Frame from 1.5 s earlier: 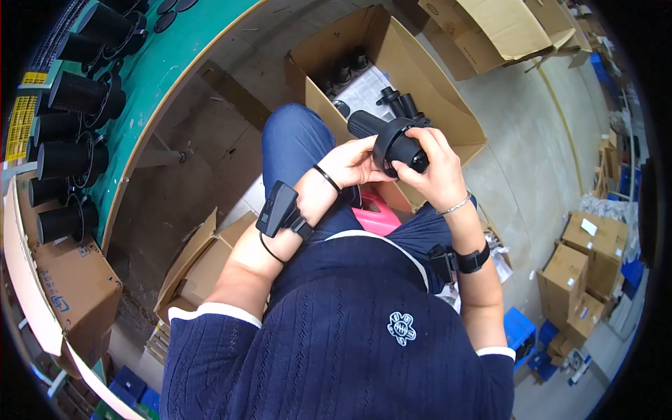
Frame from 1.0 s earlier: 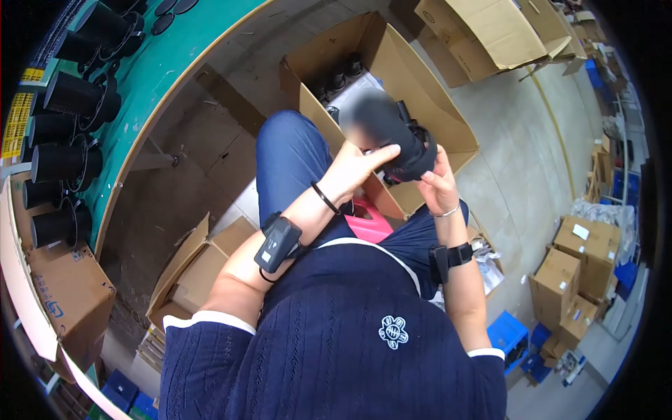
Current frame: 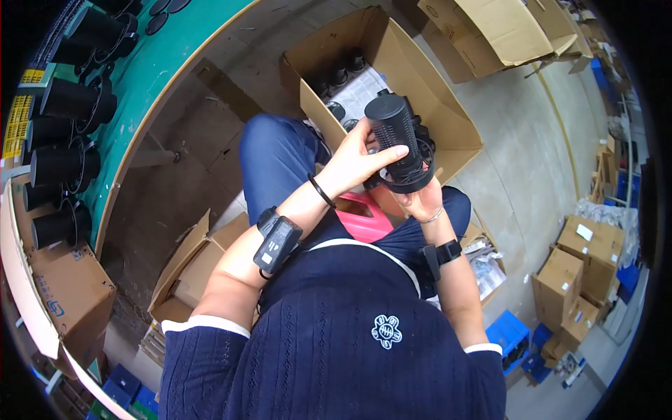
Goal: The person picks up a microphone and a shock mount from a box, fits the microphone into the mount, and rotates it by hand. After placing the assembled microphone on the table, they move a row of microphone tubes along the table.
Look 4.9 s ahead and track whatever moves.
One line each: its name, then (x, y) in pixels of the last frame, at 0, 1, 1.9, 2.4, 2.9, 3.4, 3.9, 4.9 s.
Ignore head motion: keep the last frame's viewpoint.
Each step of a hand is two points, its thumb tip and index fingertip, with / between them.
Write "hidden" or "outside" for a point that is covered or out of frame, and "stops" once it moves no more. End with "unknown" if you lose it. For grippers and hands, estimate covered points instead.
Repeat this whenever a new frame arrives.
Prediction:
black microphone with shock mount: (398, 142) (376, 87) (369, 103) stops
black microphone with shock mount: hidden hidden (385, 99) (387, 127) (394, 114) (384, 129) (403, 136) (403, 132)
left hand: (405, 152)/(394, 121) (365, 98)/(364, 96) (360, 104)/(361, 105) (366, 105)/(366, 107) (394, 99)/(397, 104) (393, 139)/(392, 120) (409, 157)/(406, 119) (402, 139)/(394, 111)
right hand: (425, 158)/(400, 152) (376, 88)/(382, 74) (383, 104)/(398, 100) (396, 135)/(401, 126) (423, 144)/(427, 122) (408, 167)/(423, 132) (434, 164)/(441, 126) (440, 166)/(426, 139)

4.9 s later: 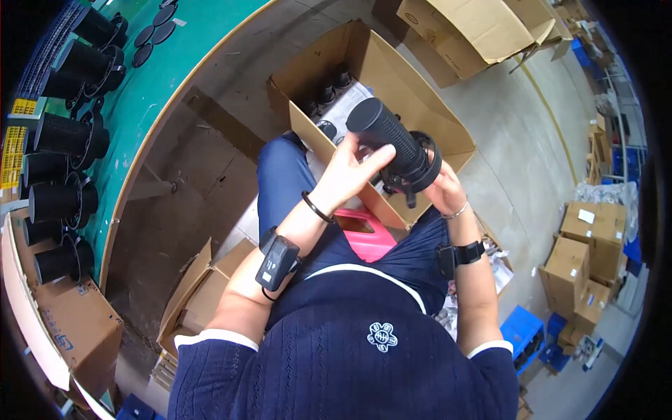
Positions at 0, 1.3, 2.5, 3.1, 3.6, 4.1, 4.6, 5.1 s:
black microphone with shock mount: (357, 119) (357, 119) (357, 119) (357, 119) (357, 119) (342, 128) (338, 110) (342, 104)
black microphone with shock mount: (393, 145) (393, 146) (396, 161) (364, 87) (358, 88) stops
left hand: (392, 153)/(381, 126) (401, 147)/(382, 120) (400, 177)/(390, 142) (350, 107)/(348, 105) (344, 115)/(344, 114) stops
right hand: (432, 175)/(416, 149) (425, 161)/(398, 176) (400, 162)/(400, 133) (365, 93)/(372, 80) (370, 122)/(377, 113) (348, 121)/(351, 126) (347, 100)/(343, 108) (379, 124)/(383, 122)

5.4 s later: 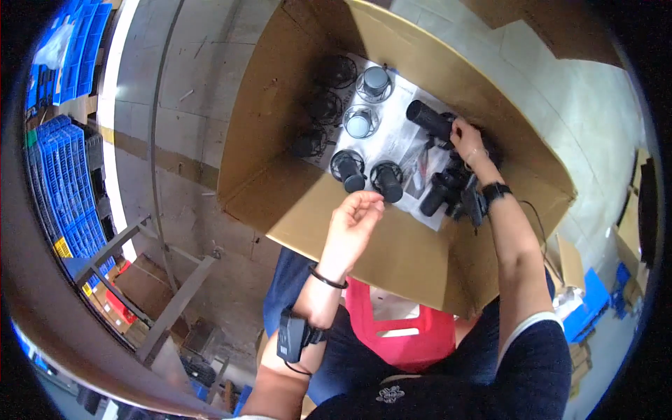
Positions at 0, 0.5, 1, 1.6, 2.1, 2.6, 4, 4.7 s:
black microphone with shock mount: (435, 123) (477, 325) outside outside (395, 419) outside (419, 374) (418, 358)
left hand: (378, 206)/(379, 197) (450, 345)/(459, 257) (416, 414)/(426, 379) outside (377, 361)/(387, 342) (410, 379)/(418, 368) (429, 333)/(438, 326) (432, 327)/(437, 321)
right hand: (453, 133)/(455, 131) (501, 293)/(501, 292) (462, 413)/(474, 404) (427, 418)/outside (417, 414)/(425, 419) (419, 406)/(422, 408) (443, 363)/(426, 363) (440, 343)/(425, 341)

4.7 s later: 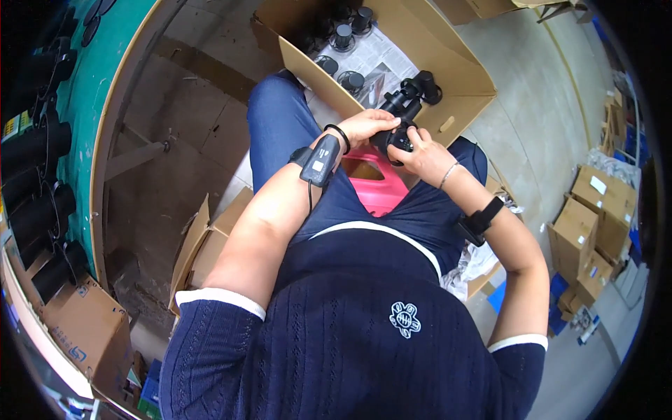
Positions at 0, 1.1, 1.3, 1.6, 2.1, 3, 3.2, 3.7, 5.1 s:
black microphone with shock mount: (393, 140) (408, 135) (409, 126) (404, 110) (394, 117) (388, 110) (389, 113) (394, 114) (394, 122)
left hand: (400, 118)/(402, 127) (405, 112)/(405, 117) (393, 99)/(392, 105) (384, 87)/(398, 102) (368, 89)/(399, 103) (374, 89)/(395, 103) (376, 91)/(391, 107) (373, 89)/(393, 101) (377, 98)/(389, 109)
right hand: (406, 163)/(392, 151) (414, 158)/(402, 145) (419, 150)/(410, 135) (424, 124)/(424, 105) (399, 160)/(418, 128) (402, 145)/(419, 109) (405, 139)/(416, 109) (407, 128)/(424, 116) (409, 125)/(422, 120)

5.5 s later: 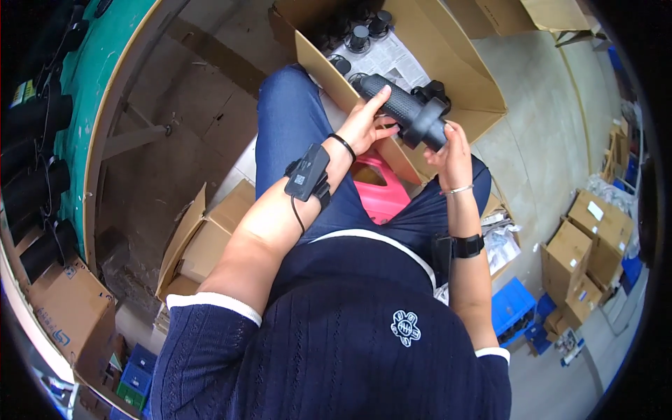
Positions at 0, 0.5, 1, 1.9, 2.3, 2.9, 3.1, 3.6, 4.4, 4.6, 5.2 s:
black microphone with shock mount: (406, 111) (419, 115) (415, 111) (395, 54) (389, 52) (384, 51) stops
black microphone with shock mount: (438, 96) (438, 96) (438, 96) (438, 96) (437, 93) (444, 102) (445, 101) (451, 122) (468, 117) (481, 103) (253, 14)
left hand: (388, 93)/(393, 99) (419, 129)/(415, 93) (418, 124)/(410, 92) (401, 60)/(392, 48) (399, 60)/(383, 44) (385, 61)/(368, 42) (410, 76)/(400, 69) (465, 132)/(463, 121) (486, 150)/(485, 104) (500, 153)/(486, 86) outside
right hand: (445, 126)/(436, 122) (444, 126)/(414, 125) (440, 119)/(409, 126) (542, 171)/(547, 166) (444, 102)/(443, 93) (445, 103)/(440, 87) (460, 103)/(456, 87) (501, 129)/(508, 94) (533, 149)/(544, 90) (584, 155)/(580, 80) (580, 103)/(561, 44)

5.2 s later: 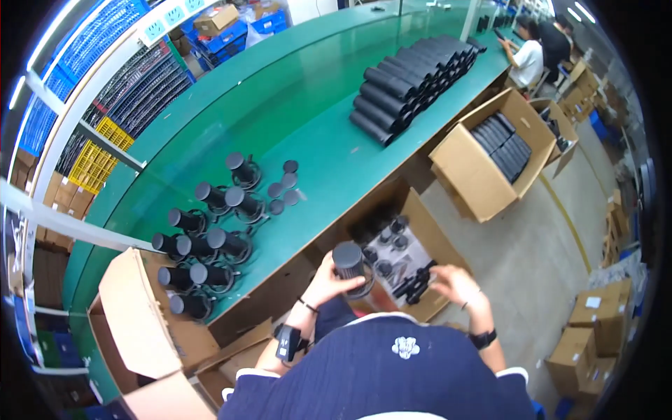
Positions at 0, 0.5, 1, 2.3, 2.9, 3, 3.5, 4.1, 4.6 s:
black microphone with shock mount: (353, 269) (293, 241) (273, 254) (226, 191) (241, 175) (253, 164) (258, 140) (243, 144) (252, 139)
black microphone tube: hidden hidden hidden (377, 78) (382, 81) (383, 79) (307, 98) (331, 61) (341, 57)
left hand: (360, 279)/(354, 259) (306, 246)/(298, 237) (287, 252)/(274, 246) (236, 212)/(240, 187) (249, 187)/(245, 171) (257, 175)/(255, 163) (264, 152)/(257, 142) (248, 154)/(240, 155) (259, 148)/(251, 144)
right hand: (433, 288)/(432, 272) (424, 280)/(421, 263) (429, 278)/(425, 262) (401, 167)/(406, 158) (402, 101)/(402, 80) (402, 99)/(402, 80) (316, 114)/(323, 104) (346, 70)/(345, 65) (411, 97)/(411, 76)

